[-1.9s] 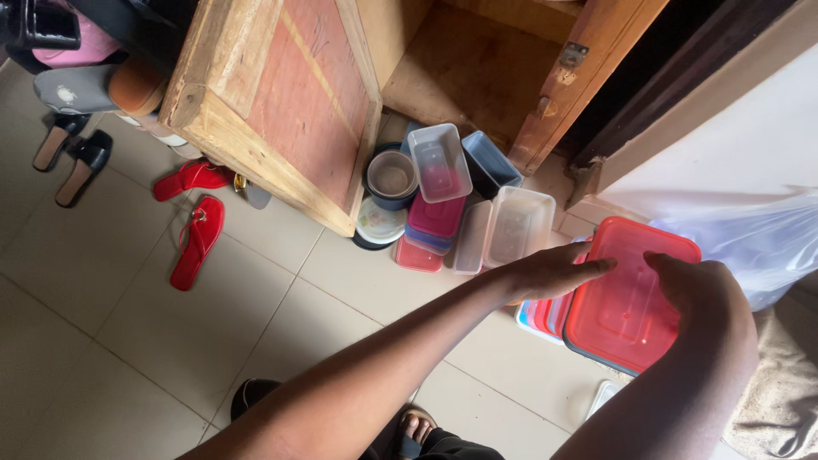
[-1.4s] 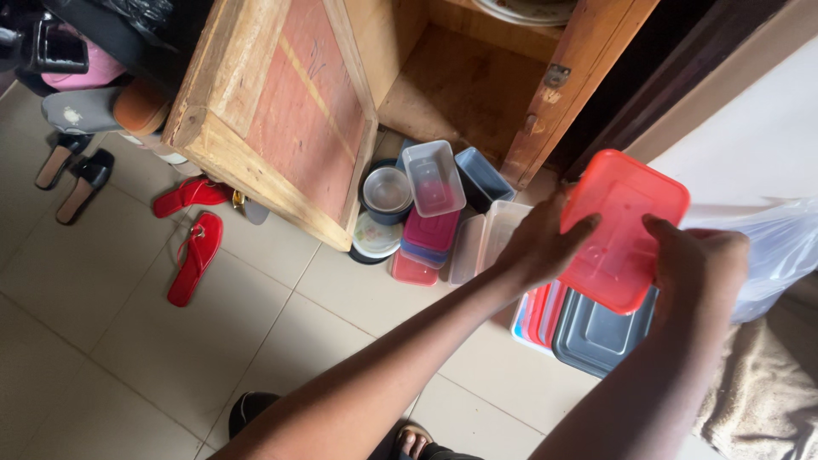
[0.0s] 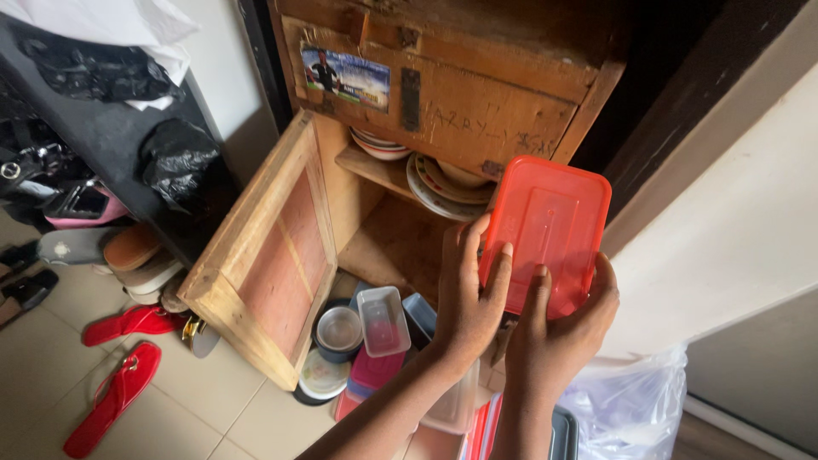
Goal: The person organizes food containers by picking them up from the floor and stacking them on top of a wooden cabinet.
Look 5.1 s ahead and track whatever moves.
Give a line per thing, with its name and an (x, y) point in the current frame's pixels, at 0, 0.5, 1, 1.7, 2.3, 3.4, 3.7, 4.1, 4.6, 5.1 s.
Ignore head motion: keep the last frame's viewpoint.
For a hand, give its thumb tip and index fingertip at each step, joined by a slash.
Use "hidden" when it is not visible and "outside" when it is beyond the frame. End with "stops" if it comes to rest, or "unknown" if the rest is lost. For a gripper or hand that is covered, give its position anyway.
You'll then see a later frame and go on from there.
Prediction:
clear container with red lid: (546, 236) (538, 119) (549, 10) outside (571, 2) stops
black container with grey lid: (560, 434) (560, 434) (560, 434) (560, 434) (560, 434) (560, 434) (560, 434) (560, 434) outside outside
left hand: (508, 247)/(491, 214) (497, 144)/(464, 106) (526, 41)/outside (557, 23)/outside (544, 61)/outside (529, 371)/(514, 321) (523, 400)/(511, 350) (509, 435)/(490, 381) (489, 439)/(491, 405) (500, 383)/(493, 355)
right hand: (544, 271)/(597, 258) (527, 160)/(609, 125) (533, 67)/(622, 15) (579, 44)/(616, 0) (584, 91)/(640, 14) (539, 369)/(563, 352) (531, 401)/(556, 384) (519, 430)/(542, 411) outside/(553, 437) (549, 411)/(588, 409)

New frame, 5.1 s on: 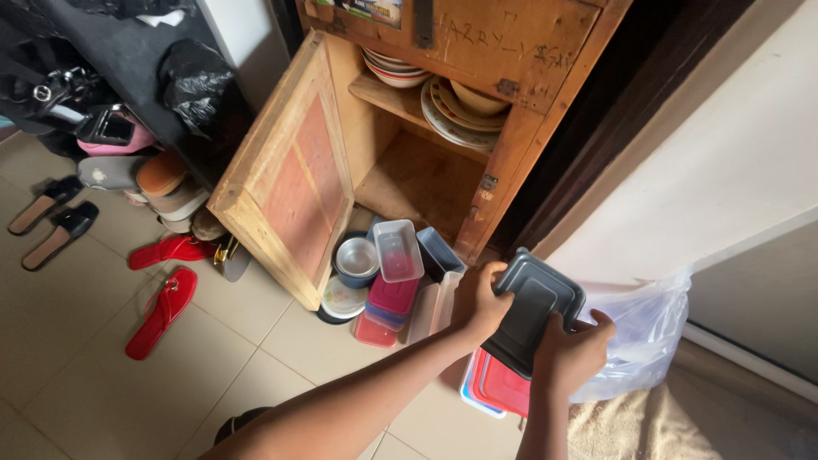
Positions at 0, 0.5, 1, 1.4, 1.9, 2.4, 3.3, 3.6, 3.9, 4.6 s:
black container with grey lid: (532, 313) (537, 203) outside outside outside outside outside outside stops
left hand: (509, 293)/(503, 267) (513, 194)/(498, 168) (536, 63)/(512, 35) outside outside outside outside outside outside (635, 130)/(650, 25)
right hand: (555, 317)/(592, 315) (564, 242)/(602, 218) (615, 116)/(673, 79) outside outside outside outside outside outside (623, 141)/(700, 84)

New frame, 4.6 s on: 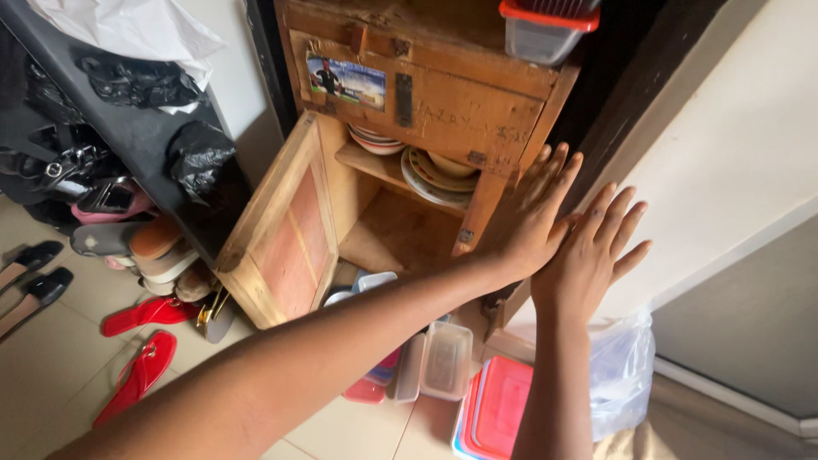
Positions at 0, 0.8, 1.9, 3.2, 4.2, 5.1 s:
clear container with red lid: (506, 405) (506, 405) (522, 400) (511, 339) (481, 72) outside
left hand: (575, 218)/(573, 152) (530, 358)/(513, 320) (522, 396)/(502, 381) (483, 308)/(478, 287) (484, 141)/(458, 98) outside
right hand: (568, 226)/(614, 188) (508, 373)/(549, 356) (500, 419)/(535, 413) (542, 343)/(548, 343) (559, 174)/(587, 139) outside

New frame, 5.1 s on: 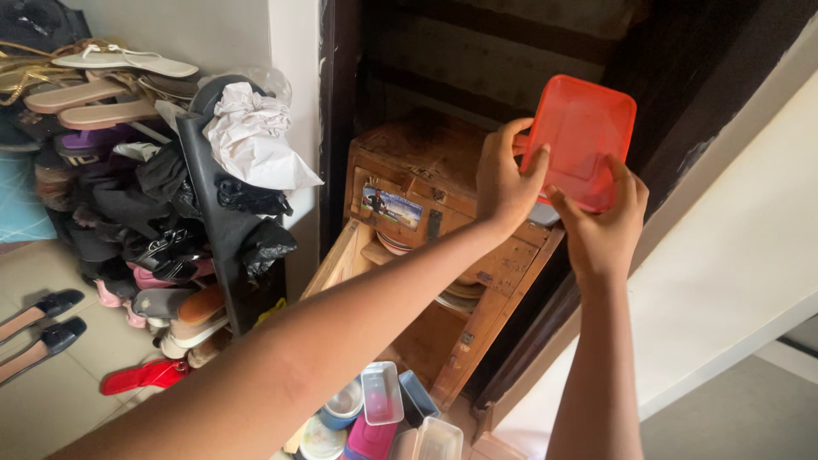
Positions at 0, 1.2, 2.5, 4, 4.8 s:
left hand: (547, 148)/(527, 121) (544, 163)/(544, 113) (534, 230)/(545, 178) outside/(497, 439) outside
right hand: (552, 193)/(609, 160) (584, 171)/(621, 139) (539, 250)/(604, 232) outside outside

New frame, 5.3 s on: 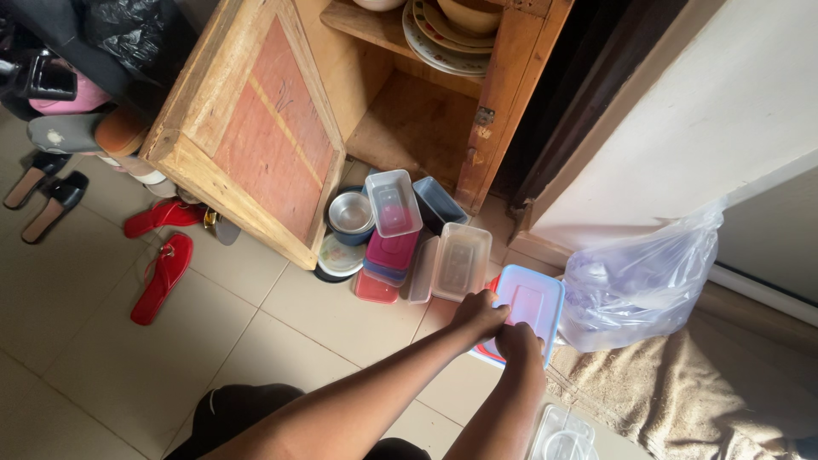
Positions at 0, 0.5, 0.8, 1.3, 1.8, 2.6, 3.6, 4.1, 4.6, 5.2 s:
clear container with light blue lid: (527, 310) (531, 311) (534, 302) (505, 263) (450, 213) (417, 167) (324, 57) outside outside outside
left hand: (509, 309)/(493, 298) (506, 308)/(491, 295) (515, 308)/(505, 311) (499, 271)/(487, 271) (460, 225)/(440, 207) (457, 200)/(443, 187) (438, 155)/(406, 104) (415, 136)/(361, 53) (379, 107)/(334, 39) (330, 7)/outside
right hand: (501, 321)/(518, 325) (496, 320)/(514, 334) (504, 317)/(523, 329) (525, 273)/(552, 284) (492, 247)/(505, 282) (496, 215)/(526, 239) (462, 159)/(509, 149) (432, 143)/(495, 133) (418, 115)/(484, 128) (368, 8)/outside

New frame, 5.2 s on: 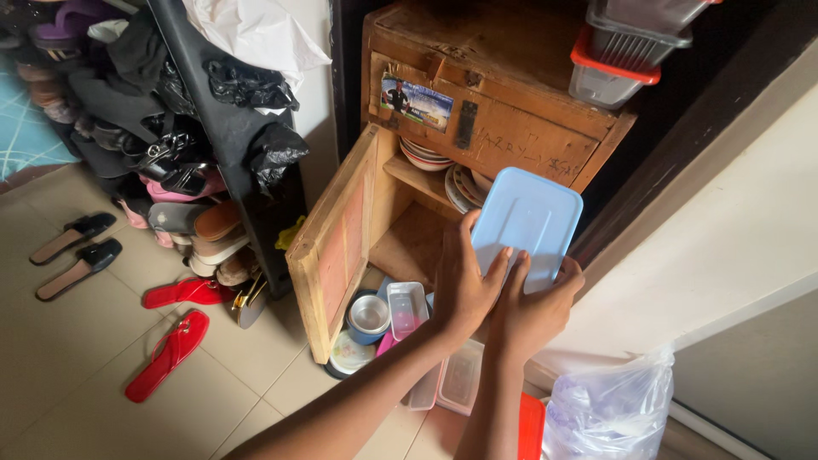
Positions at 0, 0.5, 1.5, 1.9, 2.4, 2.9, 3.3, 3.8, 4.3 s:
clear container with light blue lid: (525, 230) (606, 139) outside outside outside outside stops
left hand: (508, 250)/(476, 209) (563, 184)/(529, 119) (667, 27)/outside outside outside outside (634, 14)/outside (626, 55)/outside (597, 150)/(591, 59)
right hand: (524, 253)/(566, 258) (586, 178)/(652, 174) (702, 63)/(747, 53) (735, 8)/(752, 2) outside (727, 8)/outside (651, 55)/outside (626, 67)/outside (570, 178)/(649, 105)

